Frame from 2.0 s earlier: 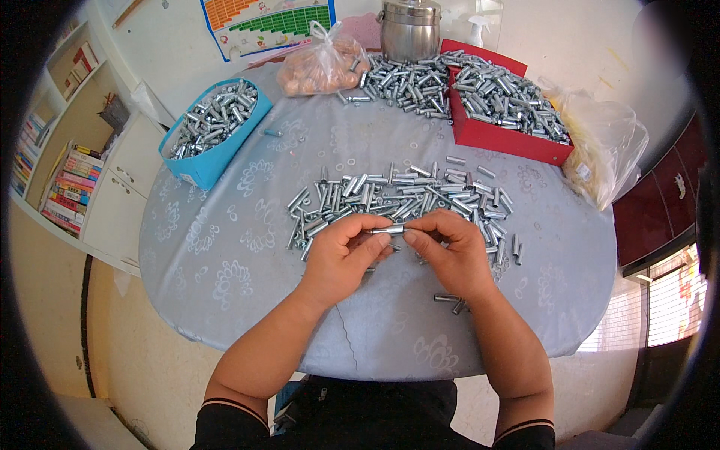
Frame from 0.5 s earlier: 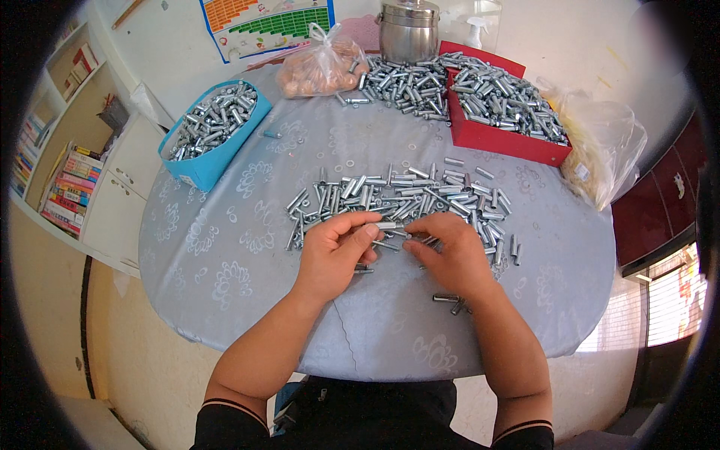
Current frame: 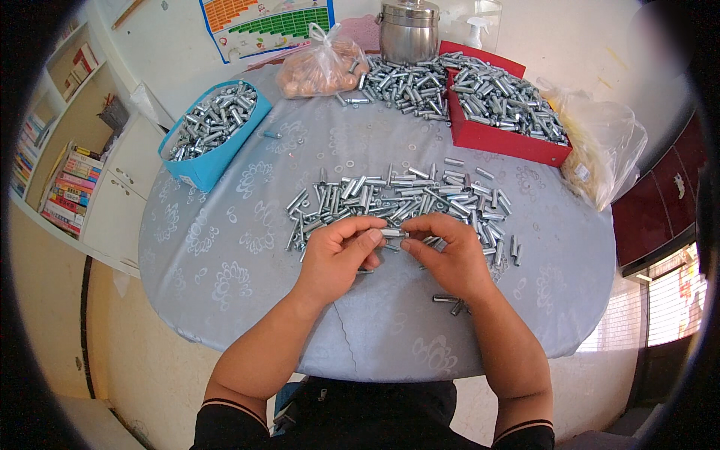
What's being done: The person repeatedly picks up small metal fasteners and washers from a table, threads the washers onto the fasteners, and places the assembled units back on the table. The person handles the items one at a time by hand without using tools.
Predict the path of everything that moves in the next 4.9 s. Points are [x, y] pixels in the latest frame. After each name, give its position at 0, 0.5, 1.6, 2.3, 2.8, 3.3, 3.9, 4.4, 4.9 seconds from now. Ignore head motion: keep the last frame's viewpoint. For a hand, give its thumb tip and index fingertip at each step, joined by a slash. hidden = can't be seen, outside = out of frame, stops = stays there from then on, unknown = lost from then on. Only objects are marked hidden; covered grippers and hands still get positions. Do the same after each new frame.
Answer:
small silver hex nut: [405, 234] [406, 234] [409, 239] [409, 237] [411, 235] [408, 234] [411, 231] [425, 234] [433, 277]
right hand: [409, 244]/[410, 227] [410, 234]/[409, 239] [406, 242]/[409, 244] [411, 242]/[413, 241] [410, 239]/[412, 232] [408, 245]/[409, 223] [412, 238]/[410, 229] [427, 245]/[429, 236] [469, 272]/[466, 266]

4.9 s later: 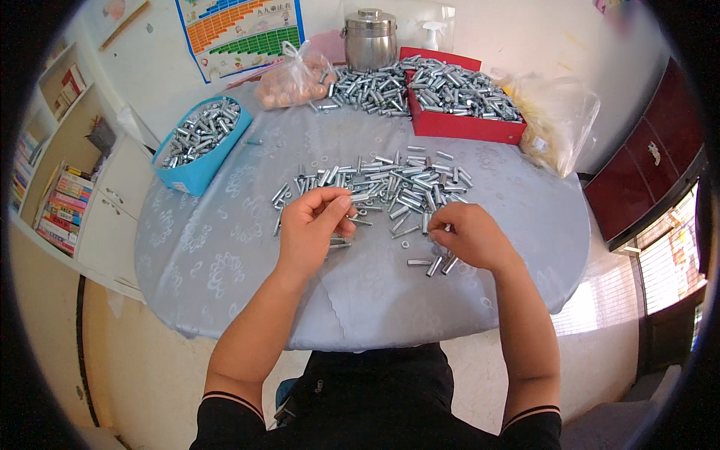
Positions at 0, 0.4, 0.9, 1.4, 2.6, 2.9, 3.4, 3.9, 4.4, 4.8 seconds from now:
silver sleeved anchor bolt: [359, 198] [389, 215] [388, 216] [386, 218] [401, 229] [399, 231] [406, 240] stops
flat metal washer: hidden hidden [417, 214] [400, 216] [412, 228] [411, 231] [417, 240] stops
small spring washer: hidden hidden hidden hidden hidden hidden hidden hidden [457, 250] [436, 235]
left hand: [344, 200]/[350, 195] [375, 214]/[380, 209] [373, 218]/[379, 210] [371, 220]/[378, 214] [386, 229]/[393, 223] [385, 232]/[391, 226] [391, 240]/[398, 232] stops
right hand: [437, 237]/[435, 234] [443, 250]/[436, 243] [422, 219]/[424, 214] [404, 224]/[407, 213] [466, 252]/[464, 247] [471, 253]/[468, 247] [471, 254]/[470, 250] [470, 255]/[466, 247] [467, 253]/[464, 249] [446, 241]/[446, 236]

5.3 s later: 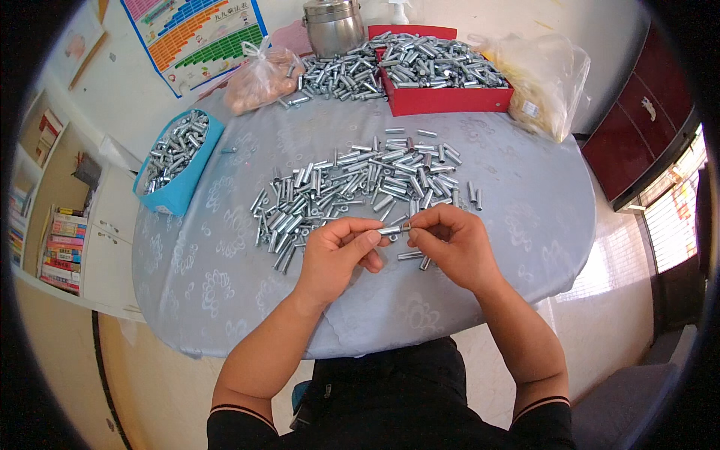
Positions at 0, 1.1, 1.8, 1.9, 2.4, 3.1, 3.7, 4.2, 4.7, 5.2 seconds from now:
silver sleeved anchor bolt: [389, 231] [357, 208] [365, 215] [369, 218] [366, 215] [365, 214] [365, 216] [366, 219] [367, 212] hidden
flat metal washer: [401, 229] [368, 204] [375, 211] hidden hidden hidden hidden hidden hidden hidden
left hand: [373, 233]/[380, 225] [342, 215]/[348, 205] [350, 219]/[354, 211] stops
right hand: [415, 233]/[415, 230] [399, 236]/[395, 226] [387, 210]/[384, 210] [387, 207]/[391, 220] [385, 217]/[386, 210] [382, 212]/[384, 208] [381, 216]/[379, 213] [382, 212]/[381, 213] [384, 204]/[382, 205] [419, 100]/[400, 103]

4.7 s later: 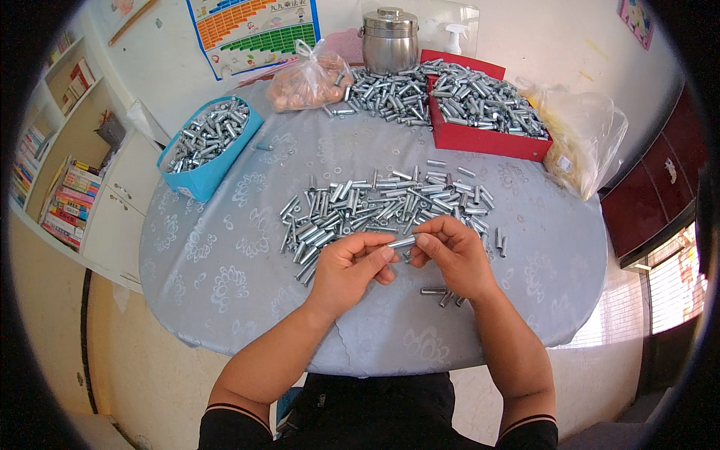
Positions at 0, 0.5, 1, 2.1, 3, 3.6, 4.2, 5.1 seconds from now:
silver threaded bolt: hidden hidden hidden [380, 235] [385, 235] [384, 240] [398, 237] hidden
silver anchor sleeve: hidden hidden hidden [452, 250] [417, 245] [420, 235] [412, 238] [396, 242]
left hand: [385, 248]/[392, 238] [352, 227]/[357, 215] [337, 220]/[341, 209] [375, 233]/[377, 215] [372, 229]/[377, 217] [381, 247]/[385, 236] [371, 253]/[390, 243] [386, 258]/[393, 212]
right hand: [420, 237]/[417, 238] [475, 145]/[453, 141] [487, 185]/[469, 192] [445, 260]/[445, 241] [420, 256]/[414, 241] [434, 246]/[424, 229] [427, 249]/[418, 233] [410, 246]/[409, 241]

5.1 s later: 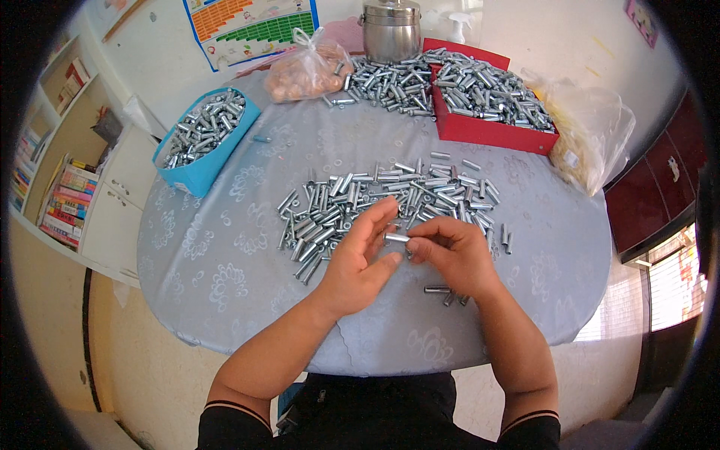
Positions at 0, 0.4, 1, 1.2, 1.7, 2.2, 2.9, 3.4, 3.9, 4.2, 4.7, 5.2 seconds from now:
silver anchor sleeve: [398, 238] [398, 231] [397, 232] [398, 233] [403, 238] [404, 236] [402, 237] [370, 214] [368, 207] [381, 213] [392, 223] [375, 207]
flat metal washer: hidden hidden hidden hidden [438, 230] [421, 235] [417, 238] hidden hidden hidden hidden hidden
left hand: [388, 255]/[396, 208] [391, 240]/[393, 227] [389, 240]/[391, 228] [388, 241]/[391, 229] [397, 247]/[398, 233] [390, 239]/[393, 229] [388, 241]/[396, 229] [357, 218]/[363, 206] [350, 209]/[356, 200] [361, 217]/[366, 206] [374, 227]/[380, 216] [359, 213]/[363, 205]
right hand: [413, 243]/[412, 238] [443, 215]/[440, 218] [453, 255]/[453, 246] [456, 254]/[454, 244] [444, 240]/[445, 234] [425, 246]/[428, 235] [416, 245]/[420, 232] [398, 246]/[399, 239] [393, 248]/[393, 242] [406, 224]/[410, 217] [411, 228]/[417, 217] [432, 211]/[430, 206]

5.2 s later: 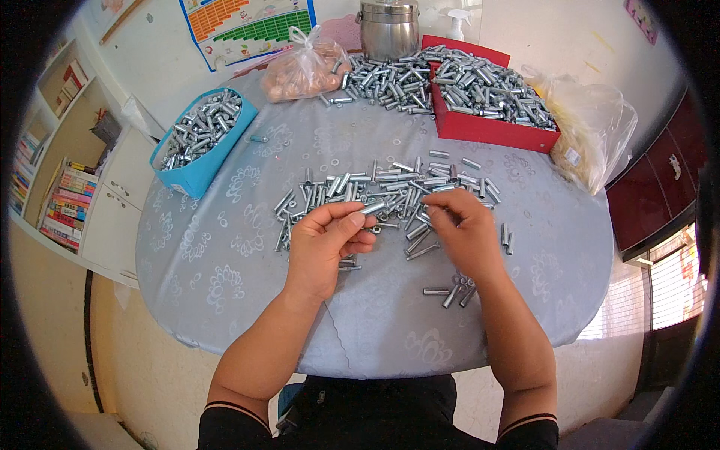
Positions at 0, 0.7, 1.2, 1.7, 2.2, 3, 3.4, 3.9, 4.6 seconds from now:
silver anchor sleeve: [372, 208] [374, 210] [376, 211] [385, 218] [389, 224] [392, 227] stops
small silver hex nut: hidden hidden [403, 238] [411, 212] [408, 220] [410, 225] [410, 224] [411, 227] [408, 232]
right hand: [431, 211]/[429, 206] [414, 232]/[410, 226] [408, 241]/[412, 236] [413, 218]/[416, 214] [409, 228]/[412, 215] [413, 230]/[415, 235] [416, 222]/[414, 222] [416, 228]/[417, 228] [409, 231]/[408, 234]

